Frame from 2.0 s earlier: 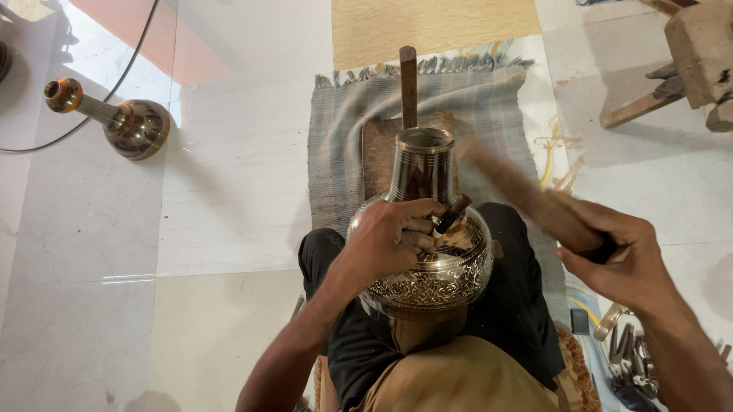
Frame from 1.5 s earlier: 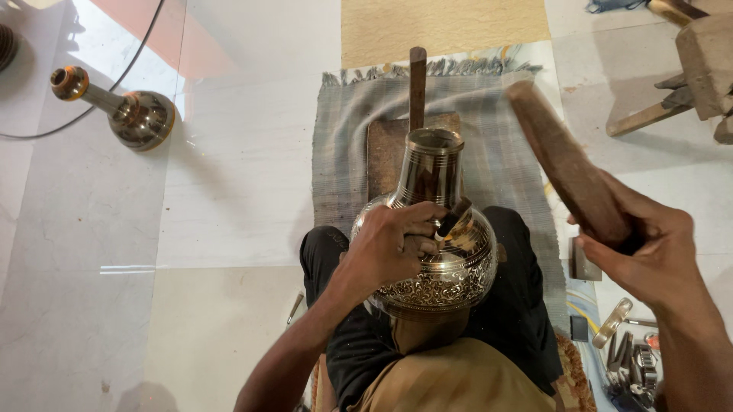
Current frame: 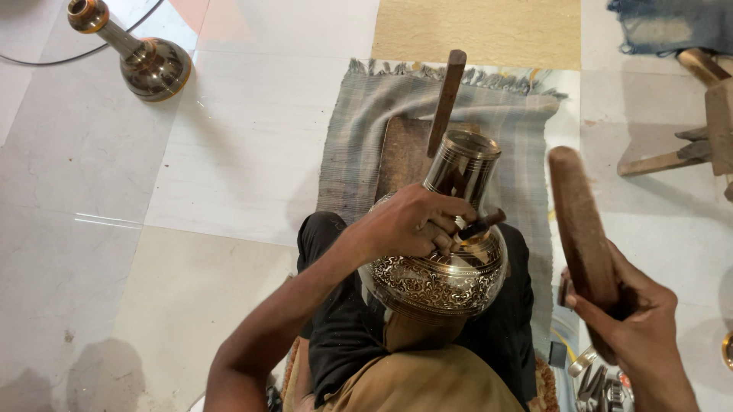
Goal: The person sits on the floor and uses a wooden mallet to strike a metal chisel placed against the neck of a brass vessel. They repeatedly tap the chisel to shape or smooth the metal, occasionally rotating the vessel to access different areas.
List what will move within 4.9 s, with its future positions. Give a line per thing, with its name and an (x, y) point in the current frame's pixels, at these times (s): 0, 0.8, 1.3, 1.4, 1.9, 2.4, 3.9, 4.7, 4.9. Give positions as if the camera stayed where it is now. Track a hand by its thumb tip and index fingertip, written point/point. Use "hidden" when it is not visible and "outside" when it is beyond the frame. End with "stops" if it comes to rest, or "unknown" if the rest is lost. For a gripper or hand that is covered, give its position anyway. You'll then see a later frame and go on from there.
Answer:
wooden mallet stick: (584, 246) (561, 245) (594, 240) (574, 246) (575, 235) (555, 235) (551, 242) (593, 222) (582, 240)
left hand: (430, 237)/(477, 217) (427, 238)/(459, 216) (430, 234)/(469, 224) (431, 233)/(467, 223) (427, 238)/(460, 216) (427, 230)/(466, 216) (420, 222)/(465, 208) (427, 225)/(467, 209) (434, 225)/(472, 207)
right hand: (568, 298)/(592, 240) (590, 294)/(595, 231) (567, 297)/(595, 239) (566, 305)/(583, 248) (584, 293)/(597, 230) (560, 291)/(579, 234) (574, 287)/(585, 229) stops

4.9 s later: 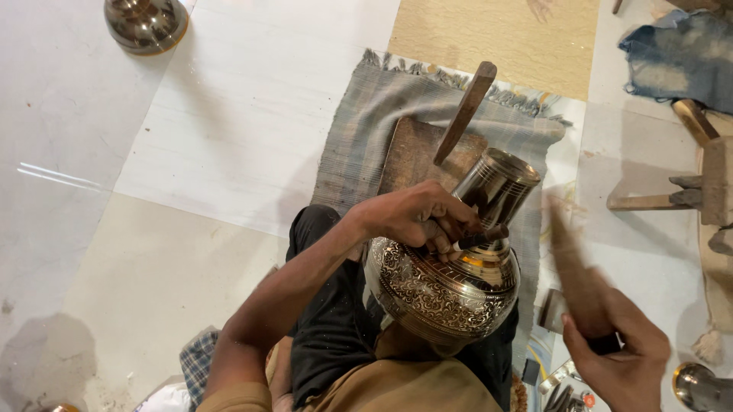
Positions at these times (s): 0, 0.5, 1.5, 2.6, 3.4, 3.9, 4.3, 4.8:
wooden mallet stick: (578, 275) (585, 242) (603, 243) (546, 252) (596, 230) (581, 228) (570, 229) (552, 308)
small metal chisel: (481, 238) (460, 226) (456, 224) (449, 223) (447, 221) (445, 215) (437, 215) (301, 267)
left hand: (438, 239)/(482, 228) (420, 236)/(461, 210) (429, 232)/(467, 213) (427, 234)/(465, 212) (429, 229)/(466, 211) (427, 230)/(458, 206) (419, 229)/(446, 201) (314, 259)/(301, 248)
right hand: (564, 321)/(587, 275) (568, 312)/(579, 256) (573, 306)/(593, 253) (561, 296)/(578, 242) (564, 290)/(585, 238) (566, 294)/(575, 238) (569, 285)/(567, 223) (534, 333)/(543, 326)

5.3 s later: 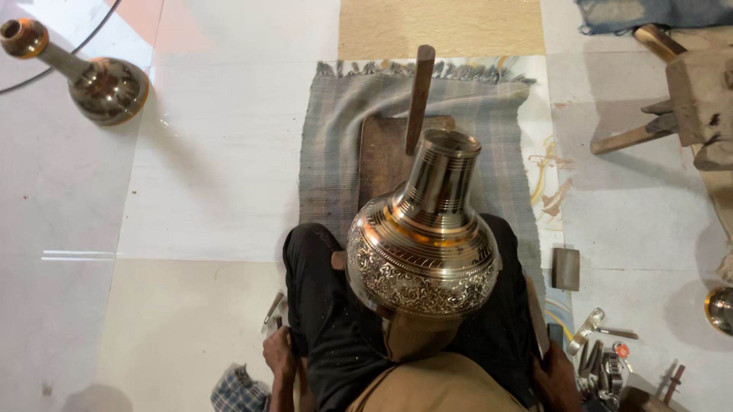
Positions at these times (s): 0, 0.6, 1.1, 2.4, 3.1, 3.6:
wooden mallet stick: (537, 320) (535, 321) (528, 335) (522, 322) (528, 331) (526, 320)
left hand: (289, 319)/(290, 322) (311, 344)/(310, 341) (318, 357)/(317, 349) (297, 388)/(300, 403) (296, 395)/(300, 410) (275, 356)/(285, 367)

